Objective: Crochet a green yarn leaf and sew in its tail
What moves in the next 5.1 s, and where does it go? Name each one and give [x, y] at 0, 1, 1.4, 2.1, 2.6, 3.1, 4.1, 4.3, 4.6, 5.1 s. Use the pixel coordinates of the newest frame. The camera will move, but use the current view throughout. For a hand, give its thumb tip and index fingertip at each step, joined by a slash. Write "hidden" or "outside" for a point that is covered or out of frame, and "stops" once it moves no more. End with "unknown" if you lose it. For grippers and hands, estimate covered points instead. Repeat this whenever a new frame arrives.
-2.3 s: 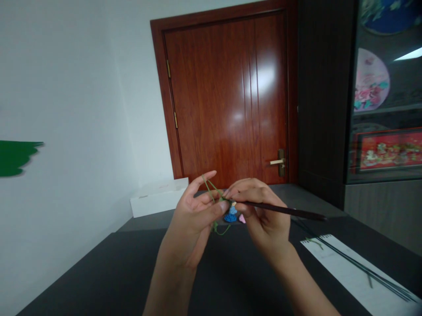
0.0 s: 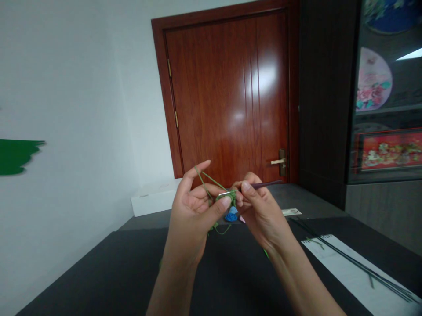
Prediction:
dark-handled crochet hook: [252, 187] [252, 182] [267, 230] [261, 187] [267, 186] [249, 186] [237, 190] [236, 191] [250, 186] [275, 210]
green crocheted yarn leaf: [228, 197] [229, 205] [230, 203] [231, 212] [232, 215] [227, 204] [225, 201] [225, 200] [226, 200] [235, 203]
left hand: [232, 194]/[210, 163] [237, 203]/[220, 166] [239, 203]/[220, 166] [230, 209]/[226, 171] [233, 213]/[232, 172] [235, 204]/[227, 173] [239, 198]/[220, 167] [239, 197]/[220, 167] [239, 198]/[215, 164] [239, 202]/[226, 171]
right hand: [240, 182]/[246, 192] [248, 181]/[244, 193] [237, 202]/[239, 207] [261, 183]/[256, 193] [263, 184]/[259, 192] [246, 181]/[244, 196] [239, 179]/[237, 189] [236, 183]/[240, 192] [242, 179]/[242, 194] [243, 199]/[248, 201]

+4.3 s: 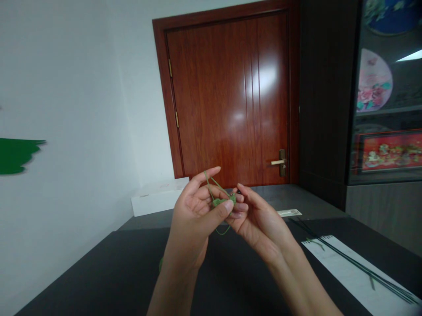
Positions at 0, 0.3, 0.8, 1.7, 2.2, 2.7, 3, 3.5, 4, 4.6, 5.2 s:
dark-handled crochet hook: [235, 192] [249, 188] [273, 212] [261, 191] [249, 184] [259, 222] [254, 189] [251, 184] [253, 184] [253, 185] [265, 184]
green crocheted yarn leaf: [225, 202] [226, 201] [234, 204] [228, 204] [222, 204] [222, 204] [232, 206] [230, 201] [231, 206] [227, 205] [229, 211]
left hand: [238, 199]/[219, 169] [238, 200]/[215, 165] [238, 204]/[226, 172] [241, 204]/[219, 168] [236, 206]/[225, 174] [238, 200]/[214, 166] [241, 206]/[220, 169] [242, 204]/[218, 166] [244, 211]/[222, 168] [240, 207]/[221, 167] [238, 217]/[230, 173]
right hand: [235, 185]/[239, 194] [241, 181]/[241, 195] [242, 201]/[246, 203] [250, 191]/[249, 192] [245, 177]/[244, 195] [234, 198]/[233, 200] [240, 190]/[238, 194] [244, 181]/[241, 186] [248, 181]/[242, 188] [244, 180]/[245, 190] [262, 179]/[257, 191]

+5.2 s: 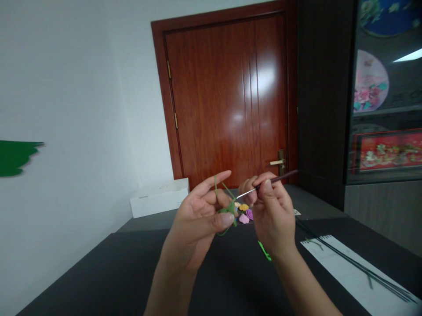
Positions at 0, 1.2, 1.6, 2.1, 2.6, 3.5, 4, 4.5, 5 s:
dark-handled crochet hook: [266, 183] [252, 183] [258, 178] [262, 178] [262, 203] [272, 196] [242, 188] [251, 189] [251, 187]
green crocheted yarn leaf: [229, 212] [229, 206] [227, 198] [225, 196] [223, 196] [223, 194] [223, 192] [219, 192] [222, 200]
left hand: [239, 217]/[230, 173] [244, 211]/[229, 170] [233, 202]/[225, 178] [231, 199]/[224, 180] [232, 197]/[224, 177] [229, 194]/[208, 162] [232, 195]/[213, 163] [235, 196]/[214, 165] [240, 209]/[213, 162]
right hand: [263, 178]/[258, 191] [241, 185]/[239, 188] [252, 178]/[248, 181] [249, 180]/[248, 183] [234, 200]/[231, 201] [246, 193]/[245, 194] [237, 183]/[238, 194] [243, 188]/[246, 190] [249, 183]/[244, 190]

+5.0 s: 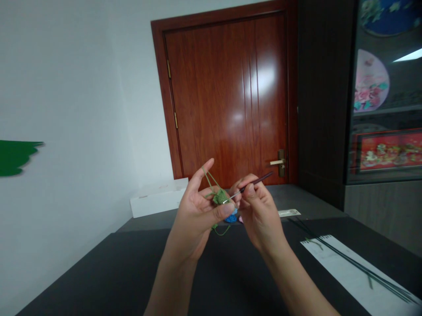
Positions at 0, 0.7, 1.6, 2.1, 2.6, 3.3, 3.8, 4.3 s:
dark-handled crochet hook: [249, 186] [250, 182] [255, 182] [269, 211] [254, 181] [265, 183] [258, 225] [257, 184]
green crocheted yarn leaf: [221, 198] [224, 197] [229, 198] [233, 204] [231, 207] [232, 209] [230, 204] [234, 212]
left hand: [238, 207]/[213, 162] [239, 209]/[223, 169] [235, 197]/[212, 166] [236, 204]/[223, 170] [233, 207]/[217, 162] [232, 212]/[228, 170] [237, 201]/[217, 162] [233, 212]/[231, 169]
right hand: [247, 183]/[242, 189] [244, 179]/[240, 191] [240, 184]/[238, 186] [240, 202]/[244, 201] [251, 178]/[246, 188] [262, 180]/[257, 189] [237, 195]/[236, 199] [258, 174]/[255, 190]

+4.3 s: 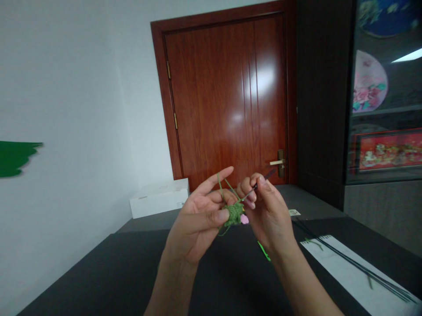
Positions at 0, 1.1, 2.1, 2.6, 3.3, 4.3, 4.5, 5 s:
dark-handled crochet hook: [258, 184] [263, 185] [268, 191] [252, 182] [261, 178] [272, 184] [269, 209] [270, 220]
green crocheted yarn leaf: [234, 213] [241, 211] [243, 214] [230, 209] [227, 200] [226, 202] [224, 202] [221, 199]
left hand: [234, 214]/[231, 169] [241, 209]/[227, 164] [244, 213]/[231, 170] [235, 208]/[220, 166] [233, 201]/[216, 166] [231, 199]/[215, 172] [231, 198]/[213, 171] [240, 205]/[219, 173]
right hand: [259, 175]/[256, 191] [244, 186]/[245, 189] [250, 191]/[249, 193] [247, 178]/[239, 188] [247, 177]/[244, 184] [245, 189]/[241, 194] [236, 205]/[233, 206] [232, 204]/[227, 204]

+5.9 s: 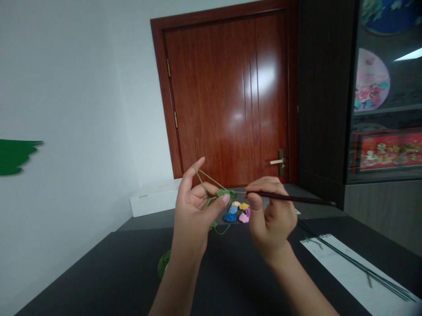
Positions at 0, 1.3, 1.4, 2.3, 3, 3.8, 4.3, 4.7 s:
dark-handled crochet hook: [284, 197] [268, 184] [269, 183] [263, 191] [268, 186] [259, 214] [252, 184] [246, 216]
green crocheted yarn leaf: [226, 195] [229, 204] [230, 204] [227, 198] [228, 203] [222, 192] [228, 203] [222, 197]
left hand: [233, 193]/[203, 159] [236, 205]/[218, 166] [236, 204]/[218, 164] [234, 197]/[217, 168] [232, 202]/[223, 169] [232, 195]/[216, 162] [235, 201]/[226, 174] [234, 197]/[221, 168]
right hand: [249, 193]/[247, 195] [260, 185]/[257, 188] [264, 183]/[261, 188] [243, 188]/[251, 194] [263, 184]/[259, 190] [230, 194]/[233, 196] [251, 176]/[250, 189] [231, 193]/[234, 194]

